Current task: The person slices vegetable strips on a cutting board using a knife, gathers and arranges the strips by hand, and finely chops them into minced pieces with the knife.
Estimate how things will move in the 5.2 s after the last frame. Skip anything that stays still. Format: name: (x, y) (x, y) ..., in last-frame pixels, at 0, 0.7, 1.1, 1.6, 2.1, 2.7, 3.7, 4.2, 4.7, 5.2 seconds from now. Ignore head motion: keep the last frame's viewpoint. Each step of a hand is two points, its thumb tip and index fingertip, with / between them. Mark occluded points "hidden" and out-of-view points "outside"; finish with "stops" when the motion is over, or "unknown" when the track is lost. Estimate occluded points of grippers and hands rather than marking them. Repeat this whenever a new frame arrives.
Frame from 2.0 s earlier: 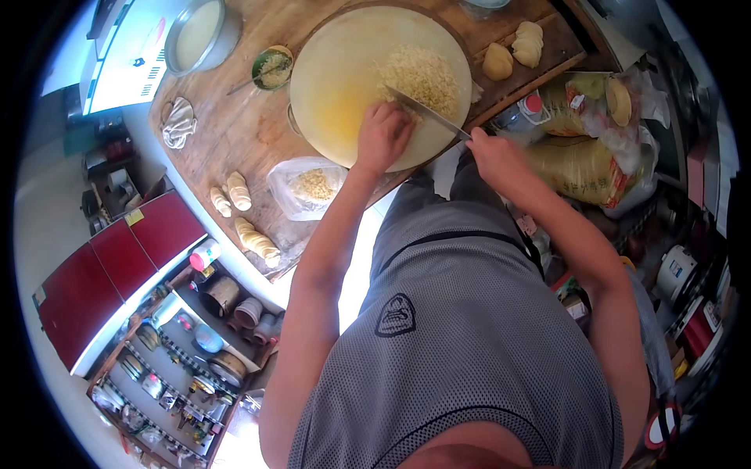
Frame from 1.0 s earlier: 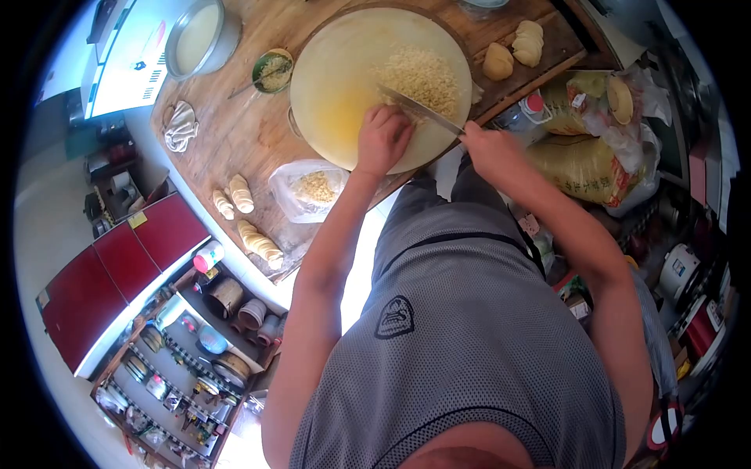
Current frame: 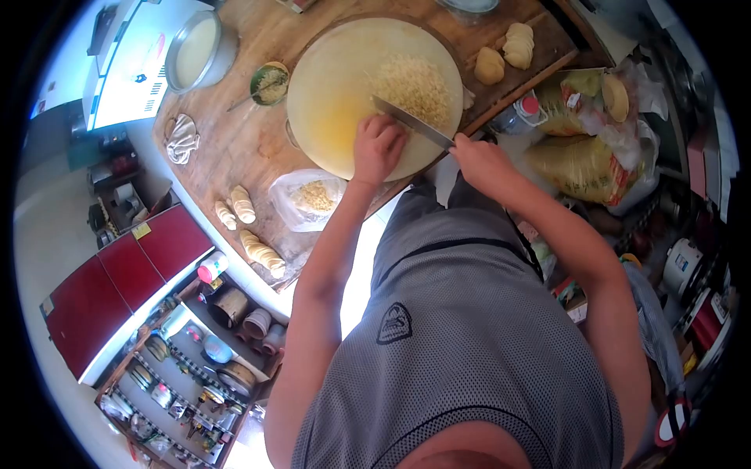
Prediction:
right hand: (452, 150)/(463, 151) (458, 148)/(467, 148) (442, 144)/(447, 143) (452, 156)/(459, 154) (460, 154)/(469, 153) (456, 156)/(467, 154) (443, 151)/(452, 151) (456, 159)/(467, 159) (456, 164)/(465, 163) (462, 164)/(470, 161)

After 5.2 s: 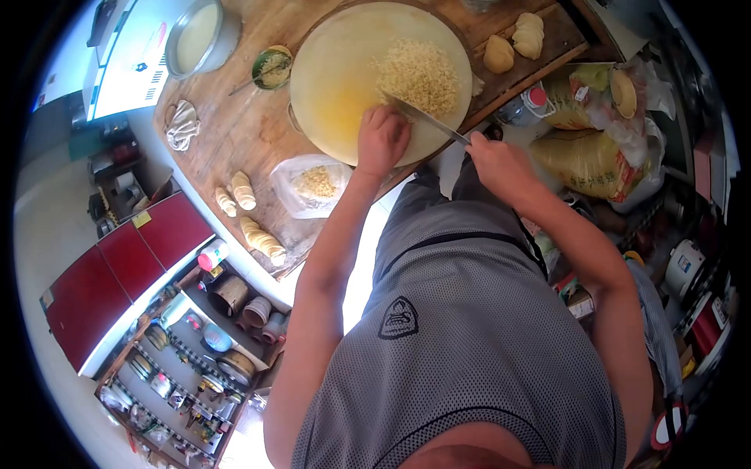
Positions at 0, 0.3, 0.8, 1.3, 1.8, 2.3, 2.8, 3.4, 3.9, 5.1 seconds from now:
steel cleaver: (426, 118) (411, 113) (408, 114) (419, 119) (403, 109) (433, 110) (431, 109) (431, 110) (424, 107) (421, 110)
left hand: (405, 126)/(403, 123) (406, 126)/(403, 123) (406, 125)/(403, 122) (406, 126)/(405, 123) (413, 128)/(407, 121) (410, 130)/(406, 125) (383, 117)/(382, 109) (361, 113)/(362, 107) (385, 121)/(379, 113) (401, 124)/(397, 120)
right hand: (471, 152)/(479, 149) (451, 146)/(458, 144) (449, 147)/(456, 143) (460, 154)/(469, 154) (448, 143)/(453, 140) (474, 139)/(486, 141) (474, 140)/(487, 141) (473, 143)/(484, 144) (469, 139)/(479, 139) (469, 135)/(476, 133)

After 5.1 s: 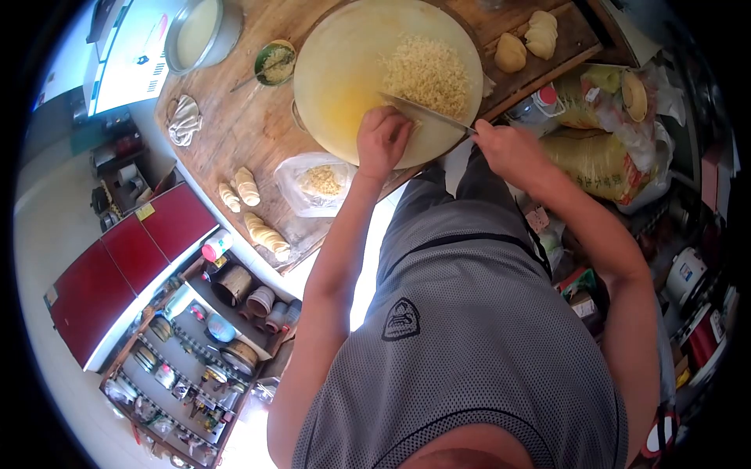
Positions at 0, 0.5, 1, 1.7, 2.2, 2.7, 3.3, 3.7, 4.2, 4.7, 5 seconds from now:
steel cleaver: (429, 113) (434, 113) (405, 107) (418, 101) (414, 103) (411, 113) (429, 128) (426, 124) (414, 119) (424, 128) (428, 125)
left hand: (408, 125)/(405, 121) (407, 124)/(403, 122) (412, 129)/(404, 122) (416, 131)/(413, 125) (391, 123)/(383, 114) (404, 136)/(397, 127) (411, 132)/(407, 130) stops
right hand: (478, 140)/(486, 138) (483, 145)/(491, 143) (450, 135)/(457, 134) (455, 115)/(466, 115) (454, 126)/(465, 125) (452, 141)/(466, 140) (473, 154)/(481, 153) (468, 150)/(475, 148) (456, 148)/(466, 146) (465, 158)/(473, 158) (469, 154)/(477, 153)

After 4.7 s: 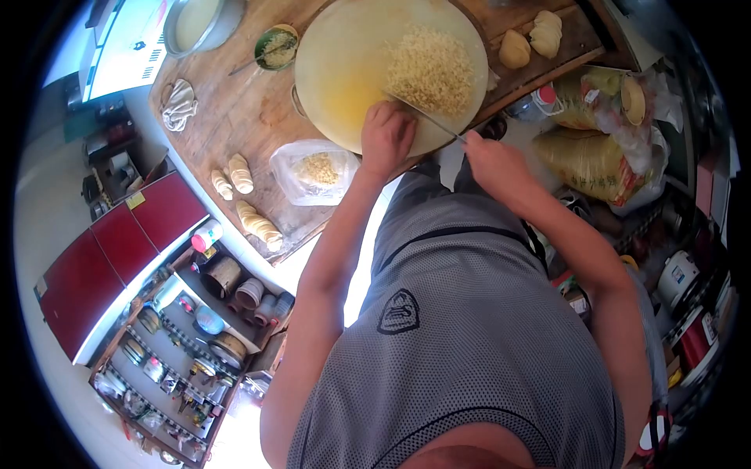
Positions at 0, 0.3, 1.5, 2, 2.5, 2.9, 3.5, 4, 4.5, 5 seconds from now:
steel cleaver: (428, 117) (432, 115) (414, 111) (443, 118) (444, 111) (441, 113) (419, 110) (419, 115) (422, 120) (426, 122)
left hand: (412, 123)/(409, 119) (411, 124)/(409, 120) (415, 125)/(410, 119) (413, 126)/(409, 122) (380, 96)/(381, 89) (399, 125)/(394, 116) (403, 126)/(401, 121) (404, 126)/(403, 122) unknown
right hand: (468, 150)/(476, 150) (472, 146)/(480, 145) (453, 141)/(465, 141) (485, 148)/(495, 150) (484, 144)/(495, 146) (480, 149)/(491, 150) (465, 137)/(471, 137) (459, 143)/(469, 142) (466, 154)/(472, 152) (471, 157)/(478, 154)

